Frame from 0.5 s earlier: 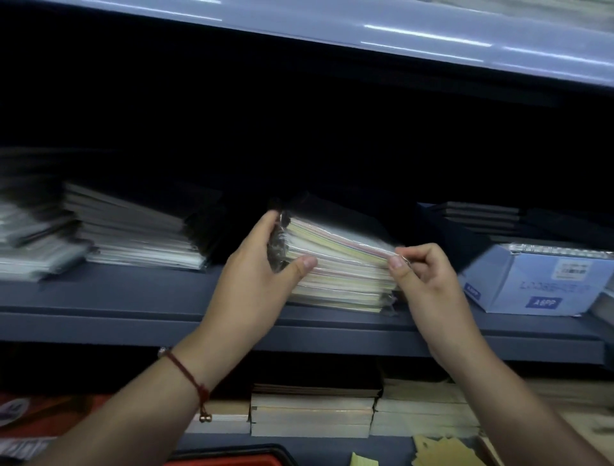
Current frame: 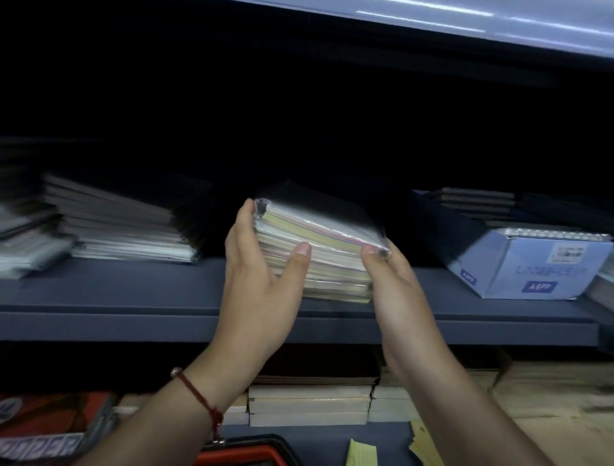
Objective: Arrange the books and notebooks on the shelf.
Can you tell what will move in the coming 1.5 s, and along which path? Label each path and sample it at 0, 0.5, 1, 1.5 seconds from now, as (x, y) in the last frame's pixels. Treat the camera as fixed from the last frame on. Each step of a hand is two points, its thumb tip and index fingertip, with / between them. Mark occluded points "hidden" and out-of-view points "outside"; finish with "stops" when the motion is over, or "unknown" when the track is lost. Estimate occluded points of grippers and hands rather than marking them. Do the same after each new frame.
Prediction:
left hand: (306, 243)/(254, 193) (302, 274)/(263, 196) (298, 269)/(266, 201) (270, 286)/(310, 278)
right hand: (365, 243)/(375, 224) (360, 287)/(358, 239) (366, 262)/(367, 236) (364, 329)/(340, 290)

